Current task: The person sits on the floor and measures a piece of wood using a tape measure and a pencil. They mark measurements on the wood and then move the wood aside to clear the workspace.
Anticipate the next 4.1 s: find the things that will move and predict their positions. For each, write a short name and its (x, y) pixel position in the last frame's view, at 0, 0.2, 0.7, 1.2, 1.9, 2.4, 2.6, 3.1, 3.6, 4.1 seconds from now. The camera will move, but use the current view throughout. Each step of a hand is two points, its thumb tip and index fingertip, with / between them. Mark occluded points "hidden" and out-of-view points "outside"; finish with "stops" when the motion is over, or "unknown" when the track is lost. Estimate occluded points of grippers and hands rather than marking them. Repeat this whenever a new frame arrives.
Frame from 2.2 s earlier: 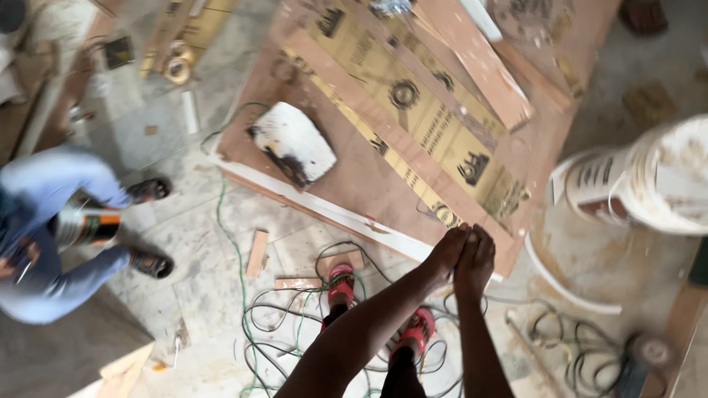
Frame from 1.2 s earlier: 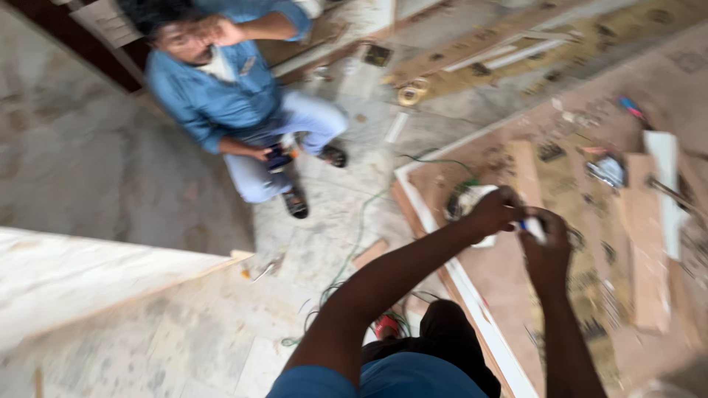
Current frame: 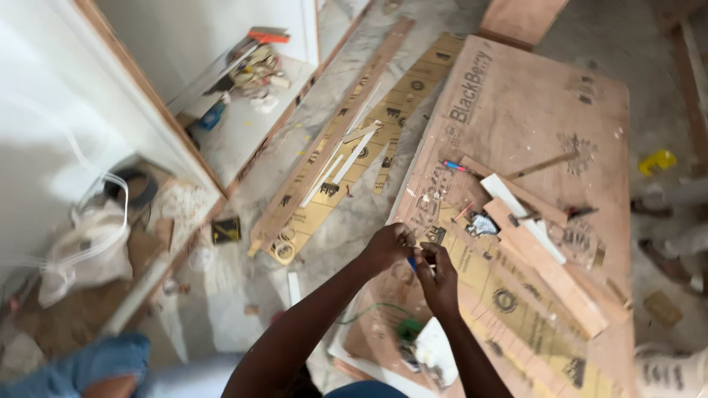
blue and silver tape measure: (415, 262) (385, 232) (304, 123) (303, 29) (385, 149) (383, 173) (383, 180) stops
long plywood strip: (520, 352) (520, 352) (520, 352) (520, 352) (520, 352) (520, 352) (520, 352) (443, 192) (444, 159) (441, 152)
left hand: (418, 248)/(414, 242) (386, 225)/(386, 220) (318, 119)/(320, 112) (315, 31)/(322, 33) (395, 118)/(407, 122) (399, 165)/(413, 168) (398, 162)/(410, 167) (401, 178)/(407, 184) (440, 168)/(437, 177) (444, 166)/(437, 174)
right hand: (419, 256)/(422, 247) (385, 222)/(391, 212) (310, 120)/(320, 118) (312, 24)/(318, 29) (387, 147)/(390, 151) (391, 188)/(395, 193) (390, 172)/(392, 180) (394, 175)/(389, 187) (418, 146)/(426, 163) (414, 135)/(415, 145)

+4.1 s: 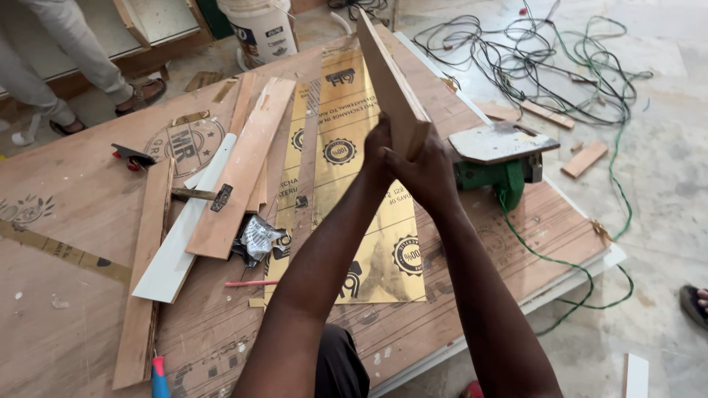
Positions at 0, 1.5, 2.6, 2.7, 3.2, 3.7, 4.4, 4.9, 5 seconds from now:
left hand: (382, 112)/(407, 111) (382, 105)/(406, 109) (390, 92)/(398, 93) (390, 95)/(397, 96) (397, 90)/(406, 95) stops
right hand: (385, 154)/(409, 134) (383, 141)/(399, 131) (422, 142)/(409, 132) (422, 141)/(410, 132) (422, 137)/(411, 129) (425, 137)/(412, 127) (427, 135)/(415, 127) (431, 129)/(415, 131) (430, 129)/(415, 132)

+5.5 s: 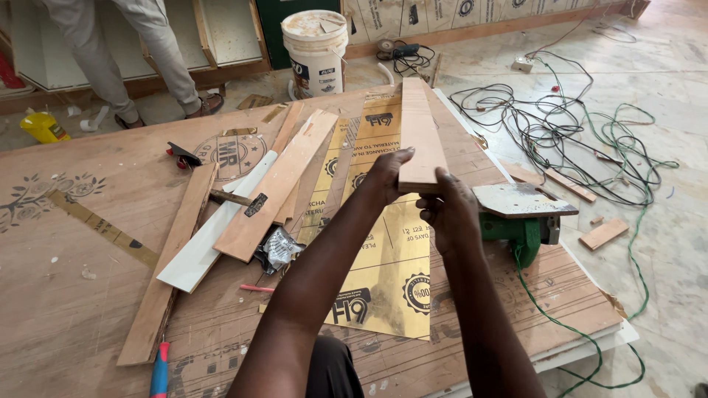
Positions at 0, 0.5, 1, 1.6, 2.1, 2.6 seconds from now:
long plywood strip: (420, 133) (422, 134) (422, 142) (429, 178) (426, 182) (414, 176)
left hand: (410, 146)/(423, 154) (406, 162)/(428, 166) (415, 152)/(426, 159) (411, 161)/(416, 171) (407, 168)/(411, 172) (408, 177)/(413, 187)
right hand: (444, 170)/(433, 173) (428, 174)/(440, 159) (437, 171)/(439, 172) (456, 172)/(450, 175) (442, 177)/(441, 177) (404, 175)/(416, 177)

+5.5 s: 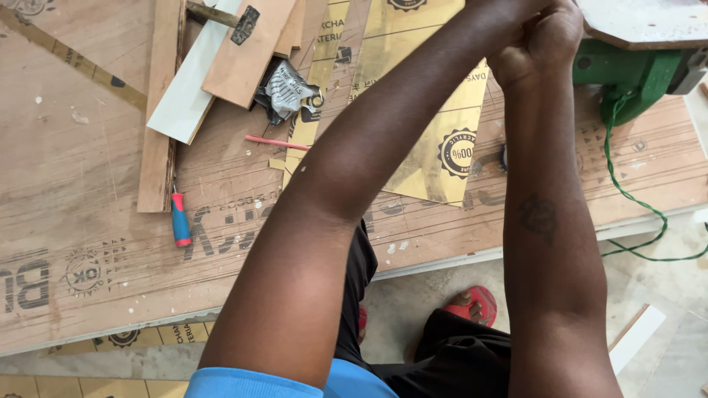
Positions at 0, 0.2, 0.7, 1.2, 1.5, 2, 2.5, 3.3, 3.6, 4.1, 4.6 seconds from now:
blue and silver tape measure: (504, 157) (504, 157) (504, 157) (504, 157) (504, 157) (504, 157) (504, 157) (466, 122) (440, 88) (456, 79) (396, 64)
long plywood strip: hidden hidden (514, 20) (446, 36) (434, 55) (427, 67) (417, 59) (417, 59) (417, 59) (417, 59) (371, 50)
red pencil: (278, 143) (278, 143) (278, 143) (278, 143) (278, 143) (278, 143) (278, 143) (396, 118) (448, 86) (485, 78) (468, 119)
left hand: outside outside outside (426, 83)/(414, 61) (411, 90)/(411, 75) (414, 86)/(411, 67) (395, 107)/(393, 82) (406, 104)/(405, 111) (456, 68)/(461, 76) (468, 102)/(469, 67) (397, 94)/(393, 61)
right hand: outside outside (532, 11)/(514, 15) (451, 86)/(459, 82) (461, 94)/(458, 92) (457, 92)/(454, 87) (470, 115)/(480, 96) (463, 115)/(478, 123) (460, 87)/(460, 82) (486, 92)/(504, 76) (471, 145)/(474, 131)

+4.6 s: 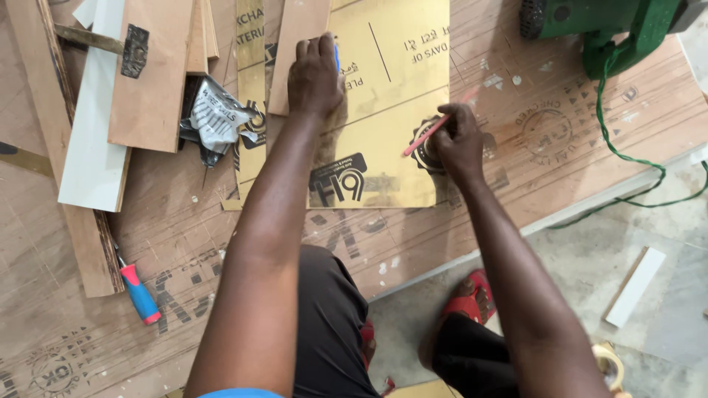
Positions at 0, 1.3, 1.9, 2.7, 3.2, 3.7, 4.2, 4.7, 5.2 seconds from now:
blue and silver tape measure: (334, 57) (374, 136) (401, 70) (413, 106) (411, 111) stops
red pencil: (438, 124) (416, 184) (441, 112) (480, 113) (479, 112) (480, 110) (525, 109) (527, 128) (499, 126)
wide yellow paper-covered acrylic sheet: (382, 94) (384, 58) (392, 33) (376, 77) stops
left hand: (342, 78)/(328, 38) (379, 157)/(371, 119) (417, 92)/(399, 51) (414, 111)/(416, 100) (403, 114)/(404, 111) (406, 117)/(404, 113) stops
right hand: (442, 129)/(443, 112) (387, 210)/(405, 162) (411, 131)/(428, 97) (478, 112)/(480, 109) (471, 115)/(472, 108) (472, 115)/(475, 105) (509, 99)/(503, 92) (509, 119)/(502, 113) (467, 123)/(471, 124)

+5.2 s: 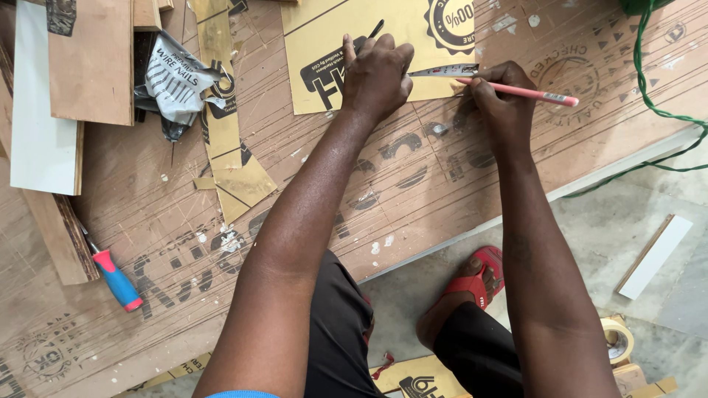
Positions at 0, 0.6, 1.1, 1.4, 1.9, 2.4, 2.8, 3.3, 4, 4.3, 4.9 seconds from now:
right hand: (477, 80)/(481, 81) (490, 81)/(493, 85) (471, 77)/(477, 82) (469, 80)/(475, 86) (465, 81)/(471, 86) (466, 81)/(471, 85) (467, 82)/(472, 87) (466, 85)/(469, 88) (470, 84)/(475, 92) stops

